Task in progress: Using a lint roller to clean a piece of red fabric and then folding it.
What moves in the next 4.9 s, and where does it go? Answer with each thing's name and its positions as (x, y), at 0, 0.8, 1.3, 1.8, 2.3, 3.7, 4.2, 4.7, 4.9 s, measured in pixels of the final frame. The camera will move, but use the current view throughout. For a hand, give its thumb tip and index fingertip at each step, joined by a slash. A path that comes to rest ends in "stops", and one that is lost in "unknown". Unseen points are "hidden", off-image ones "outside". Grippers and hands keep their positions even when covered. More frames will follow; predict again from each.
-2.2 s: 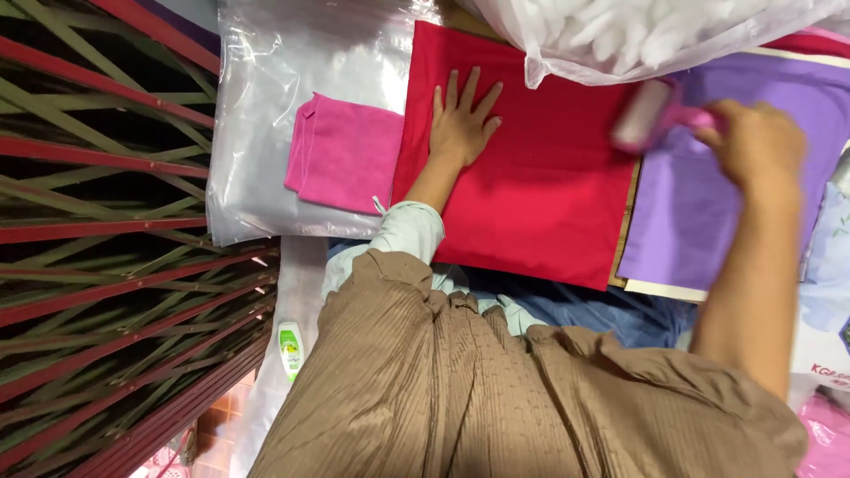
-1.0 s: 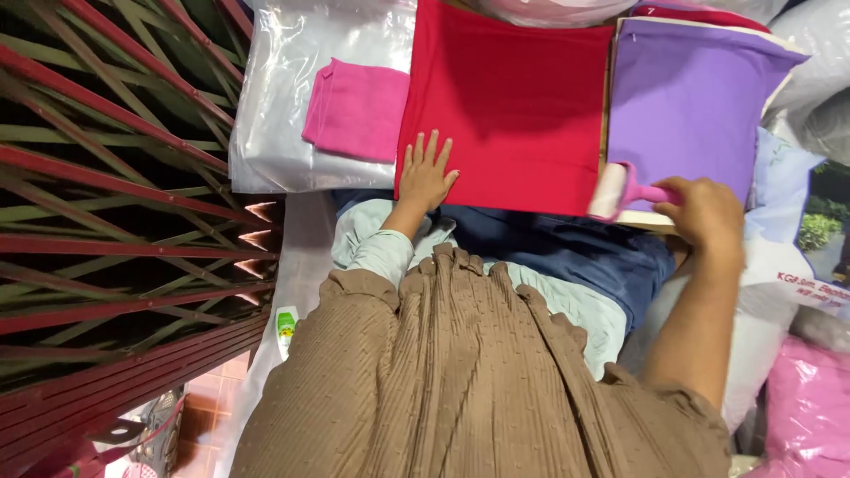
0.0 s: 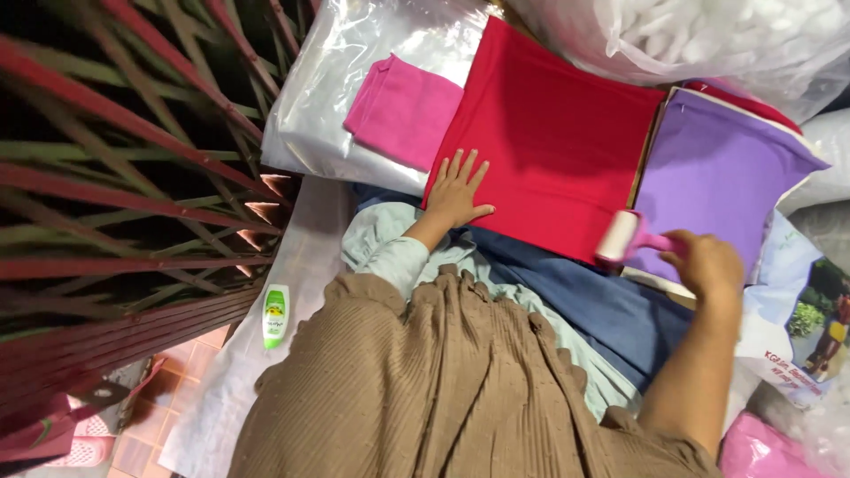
pink lint roller: (636, 239) (590, 121) (605, 100) (593, 159) (586, 208) (726, 186) stops
red fabric square: (547, 143) (547, 143) (547, 143) (547, 143) (547, 143) (544, 152) (658, 240) (635, 197) (574, 160)
left hand: (495, 208)/(487, 160) (524, 137)/(521, 107) (537, 105)/(534, 76) (535, 156)/(534, 124) (519, 179)/(519, 147) (574, 194)/(584, 193) (592, 194)/(594, 183) (518, 95)/(516, 72) (504, 40)/(513, 34)
right hand: (658, 253)/(667, 236) (603, 149)/(608, 126) (618, 130)/(624, 104) (608, 183)/(606, 164) (603, 226)/(599, 208) (627, 221)/(633, 217) (833, 276)/(831, 266) outside (762, 128)/(767, 124)

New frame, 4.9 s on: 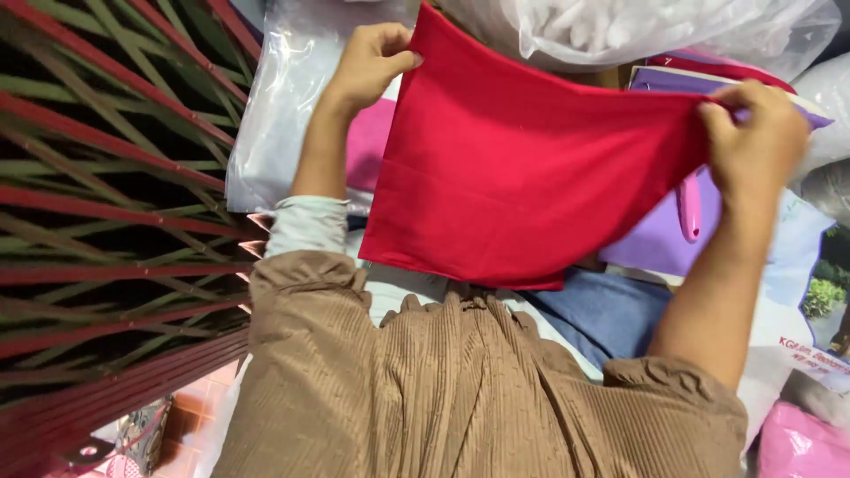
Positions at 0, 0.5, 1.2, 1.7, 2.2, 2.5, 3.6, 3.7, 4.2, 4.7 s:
pink lint roller: (688, 202) (688, 202) (683, 159) (501, 106) (521, 148) (600, 187) (610, 206) (550, 191) (560, 158) (546, 97)
red fabric square: (518, 166) (501, 142) (517, 140) stops
left hand: (416, 62)/(421, 56) (485, 155)/(483, 129) (461, 144)/(449, 111) (450, 135)/(444, 104) (456, 156)/(447, 129) (437, 175)/(428, 147) (476, 194)/(465, 159) (476, 203)/(468, 169) (453, 186)/(443, 157) (445, 116)/(439, 81)
right hand: (707, 106)/(711, 100) (519, 173)/(545, 146) (667, 203)/(705, 204) (517, 136)/(521, 106) (544, 176)/(544, 152) (626, 209)/(627, 190) (638, 224)/(640, 202) (580, 211)/(577, 187) (592, 181)/(587, 158) (571, 125)/(579, 105)

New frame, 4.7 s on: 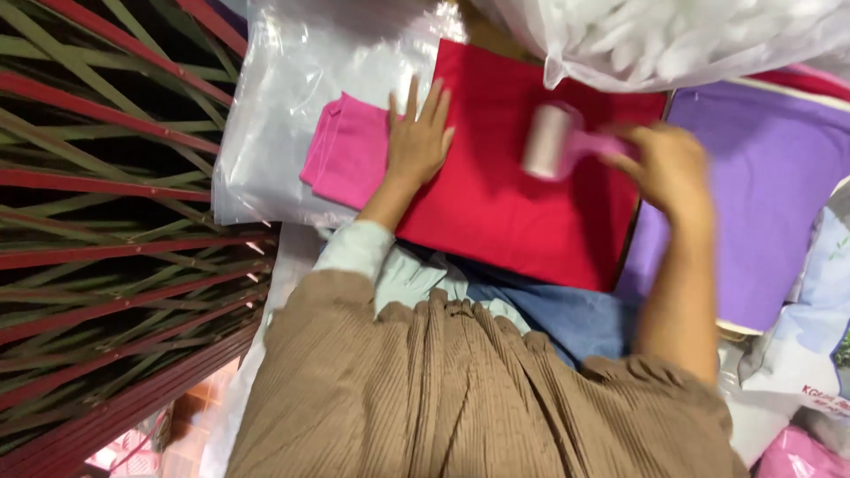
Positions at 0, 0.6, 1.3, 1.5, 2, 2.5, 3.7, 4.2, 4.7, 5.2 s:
pink lint roller: (572, 143) (550, 103) (632, 182) (617, 216) (596, 243) (568, 260) (584, 157) (586, 117) (636, 113) (625, 191)
left hand: (454, 129)/(448, 89) (497, 104)/(494, 66) (476, 163)/(470, 124) (492, 181)/(483, 144) (504, 178)/(496, 140) (478, 218)/(476, 182) (480, 157)/(473, 120) (469, 116)/(461, 77) (485, 81)/(472, 40) (458, 166)/(445, 125)
right hand: (600, 157)/(610, 131) (585, 123)/(595, 93) (657, 200)/(662, 181) (652, 233)/(653, 209) (623, 255)/(626, 228) (596, 269)/(595, 242) (616, 182)/(615, 154) (620, 148)/(616, 113) (669, 138)/(672, 110) (659, 215)/(660, 193)

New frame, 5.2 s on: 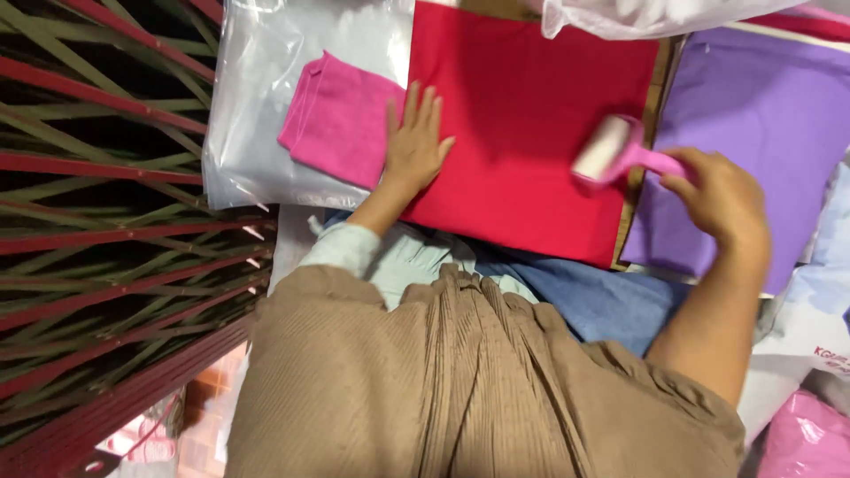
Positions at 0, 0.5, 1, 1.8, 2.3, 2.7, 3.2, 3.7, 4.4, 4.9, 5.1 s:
pink lint roller: (627, 154) (625, 209) (637, 252) (582, 156) (609, 106) (595, 86) (750, 117) stops
red fabric square: (523, 133) (523, 133) (523, 133) (523, 133) (523, 133) (523, 133) (523, 133) (531, 206) (612, 126) (522, 150) (526, 149)
left hand: (453, 138)/(438, 96) (444, 183)/(431, 146) (425, 207)/(411, 171) (465, 151)/(460, 109) (468, 100)/(455, 59) (498, 74)/(494, 32) (517, 58)/(507, 13) (527, 173)/(510, 177) unknown
right hand: (663, 179)/(664, 156) (658, 239)/(661, 213) (674, 282)/(671, 256) (620, 176)/(614, 151) (650, 123)/(644, 99) (648, 94)/(649, 76) (733, 152)/(776, 120) (598, 162)/(592, 150) outside (567, 291)/(561, 254) (567, 222)/(573, 189)

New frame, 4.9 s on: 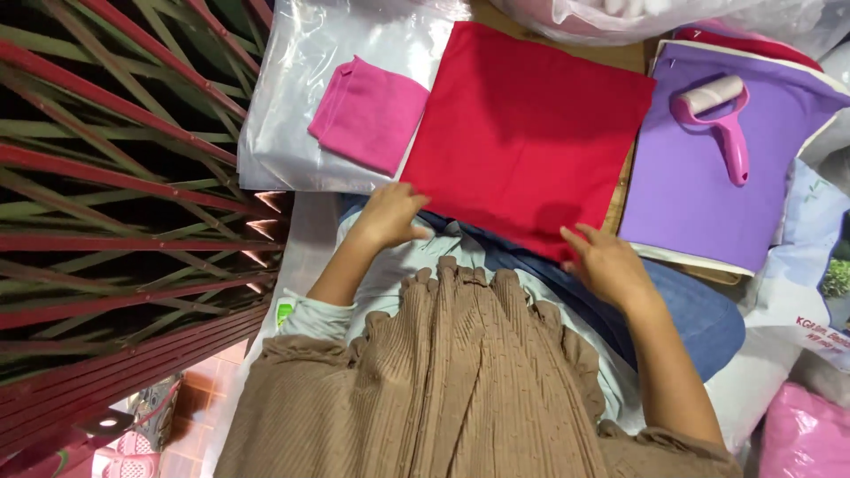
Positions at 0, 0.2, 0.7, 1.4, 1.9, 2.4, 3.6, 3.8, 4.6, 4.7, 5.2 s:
pink lint roller: (721, 119) (721, 119) (721, 119) (721, 119) (721, 119) (713, 123) (631, 231) (564, 214) (634, 198) (589, 176) (584, 130)
red fabric square: (527, 139) (530, 138) (535, 134) (542, 119) (531, 127) stops
left hand: (426, 235)/(426, 204) (481, 181)/(478, 148) (469, 37)/(445, 21) (463, 48)/(474, 7) (512, 105)/(501, 67) (493, 171)/(483, 137) (459, 192)/(451, 159) (480, 188)/(473, 157) (494, 206)/(487, 171) (499, 207)/(489, 175) (491, 136)/(482, 101)
right hand: (571, 264)/(565, 230) (569, 201)/(572, 173) (565, 132)/(580, 113) (648, 72)/(673, 50) (576, 116)/(589, 96) (703, 167)/(733, 165) (660, 247)/(659, 225) (606, 236)/(605, 214) (666, 208)/(663, 188) (633, 189)/(626, 166) (625, 141)/(622, 121)

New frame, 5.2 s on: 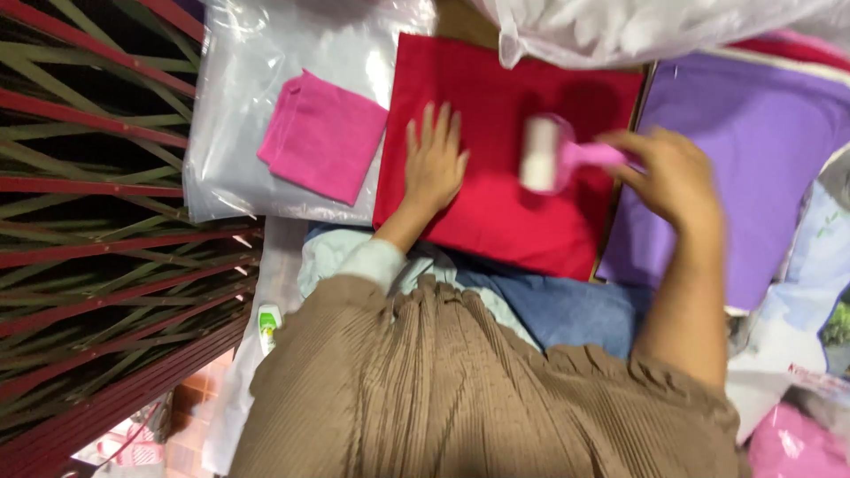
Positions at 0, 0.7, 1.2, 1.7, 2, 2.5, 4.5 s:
pink lint roller: (566, 154) (640, 100) (643, 156) (638, 234) (524, 257) (696, 198) (685, 220)
red fabric square: (505, 159) (505, 159) (505, 159) (505, 159) (505, 159) (505, 159) (545, 172)
left hand: (463, 156)/(450, 117) (483, 88)/(481, 50) (450, 160)/(444, 121) (434, 194)/(428, 159) (449, 216)/(445, 177) (549, 227)/(564, 209) (385, 15)/(391, 5)
right hand: (609, 175)/(607, 149) (673, 119)/(682, 92) (664, 182)/(675, 155) (663, 248)/(671, 223) (574, 274)/(569, 248) (667, 235)/(707, 219) (782, 104)/(778, 92)

